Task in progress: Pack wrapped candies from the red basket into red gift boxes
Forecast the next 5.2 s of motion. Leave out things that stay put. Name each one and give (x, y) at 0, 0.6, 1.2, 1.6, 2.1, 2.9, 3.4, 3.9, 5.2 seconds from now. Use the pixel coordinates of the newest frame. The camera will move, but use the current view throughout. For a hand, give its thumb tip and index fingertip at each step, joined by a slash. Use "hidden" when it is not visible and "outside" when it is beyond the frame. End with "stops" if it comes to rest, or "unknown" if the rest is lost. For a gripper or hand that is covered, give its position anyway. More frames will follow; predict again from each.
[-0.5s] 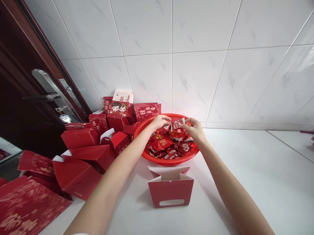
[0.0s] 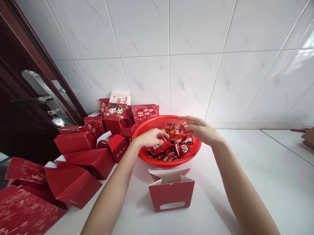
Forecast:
bunch of red wrapped candies: (182, 129) (179, 128) (196, 118) (194, 115) (191, 117) (182, 124) (178, 133) (178, 134) (184, 126)
left hand: (164, 141)/(169, 137) (179, 130)/(181, 125) (178, 137)/(183, 137) (174, 145)/(171, 144) (174, 147)/(175, 141) (182, 116)/(179, 119) (149, 135)/(153, 134) (159, 129)/(157, 128) (179, 130)/(178, 129)
right hand: (183, 126)/(177, 120) (177, 133)/(175, 120) (195, 111)/(191, 113) (194, 114)/(191, 110) (190, 121)/(189, 114) (177, 125)/(183, 124) (174, 138)/(179, 134) (174, 141)/(178, 137) (181, 133)/(181, 125)

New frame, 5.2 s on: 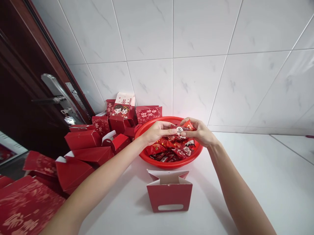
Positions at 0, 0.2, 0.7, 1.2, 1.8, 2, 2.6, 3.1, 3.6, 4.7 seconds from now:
bunch of red wrapped candies: (185, 128) (185, 126) (181, 127) (178, 131) (181, 131) (179, 133) (180, 133) (179, 133) (179, 133) (183, 129)
left hand: (180, 132)/(179, 131) (179, 128)/(179, 128) (176, 131)/(166, 135) (178, 134)/(171, 135) (154, 148)/(159, 149) (154, 145)/(159, 145) (159, 142)/(158, 142) (151, 143)/(154, 144) (160, 151)/(162, 143) (154, 135)/(159, 137)
right hand: (181, 135)/(182, 127) (181, 132)/(183, 125) (182, 123)/(180, 123) (176, 132)/(175, 130) (177, 132)/(177, 128) (174, 134)/(176, 130) (174, 134)/(176, 132) (174, 132)/(178, 131) (174, 134)/(178, 131) (178, 130)/(184, 129)

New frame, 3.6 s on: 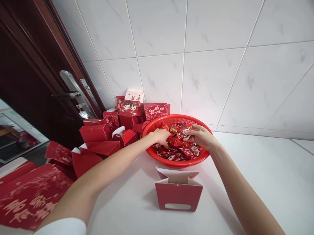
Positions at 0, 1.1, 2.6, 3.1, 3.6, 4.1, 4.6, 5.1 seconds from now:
bunch of red wrapped candies: (188, 131) (192, 128) (198, 123) stops
left hand: (167, 148)/(169, 141) (162, 132)/(166, 135) (168, 128)/(175, 128) (186, 138)/(191, 132) (173, 136)/(174, 134) (175, 133)/(173, 131) (185, 142)/(189, 139) (187, 152)/(197, 143)
right hand: (183, 132)/(187, 130) (188, 128)/(193, 128) (194, 123)/(200, 122) (196, 122)/(203, 122) stops

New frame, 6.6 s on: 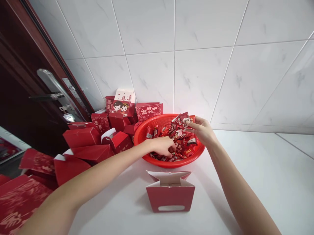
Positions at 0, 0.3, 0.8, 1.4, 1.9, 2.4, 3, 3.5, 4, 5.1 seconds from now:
bunch of red wrapped candies: (184, 122) (180, 125) (181, 126) (182, 125) (183, 124) (177, 125) (183, 125) (183, 122) (184, 122) (182, 123)
left hand: (172, 156)/(173, 155) (171, 160)/(174, 153) (173, 145)/(169, 141) (166, 131)/(169, 120) (170, 123)/(168, 115) (169, 122)/(168, 117) (168, 127)/(170, 126) (172, 145)/(179, 149) (172, 148)/(179, 146) (184, 133)/(179, 127)
right hand: (184, 121)/(184, 120) (179, 125)/(180, 124) (180, 124)/(182, 124) (181, 124)/(183, 123) (180, 122)/(183, 123) (176, 123)/(175, 123) (182, 125)/(183, 125) (182, 121)/(187, 124) (184, 121)/(189, 124) (181, 121)/(185, 124)

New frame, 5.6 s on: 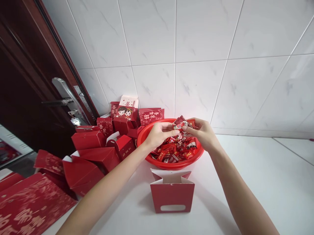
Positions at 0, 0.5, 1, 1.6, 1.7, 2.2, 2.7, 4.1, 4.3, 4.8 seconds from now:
red gift box with oval window: (172, 193) (172, 193) (172, 193) (172, 200) (173, 202) (174, 197) (172, 196) (172, 193) stops
bunch of red wrapped candies: (182, 127) (178, 128) (185, 142) (166, 166) (166, 166) (177, 175) (173, 176) (170, 179) hidden hidden
left hand: (183, 133)/(181, 129) (181, 138)/(172, 144) (167, 180)/(169, 186) (173, 190)/(177, 169) (173, 196)/(177, 166) (163, 180)/(172, 168) (153, 178)/(170, 163) (156, 174)/(167, 160) (155, 174)/(168, 160) (157, 177)/(169, 167)
right hand: (180, 127)/(183, 126) (179, 130)/(179, 126) (193, 146)/(189, 138) (172, 172)/(167, 162) (170, 172)/(166, 163) (178, 174)/(181, 176) (176, 172)/(170, 174) (172, 171)/(168, 184) (177, 167)/(177, 182) (162, 161)/(157, 164)

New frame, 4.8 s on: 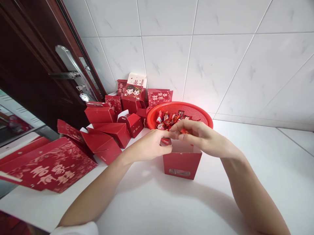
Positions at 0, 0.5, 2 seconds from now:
red gift box with oval window: (181, 161) (181, 162) (197, 181)
left hand: (169, 148)/(179, 142) (169, 147)/(180, 137) (190, 150)/(193, 147)
right hand: (178, 134)/(172, 136) (186, 149)/(170, 138) (217, 163)/(209, 152)

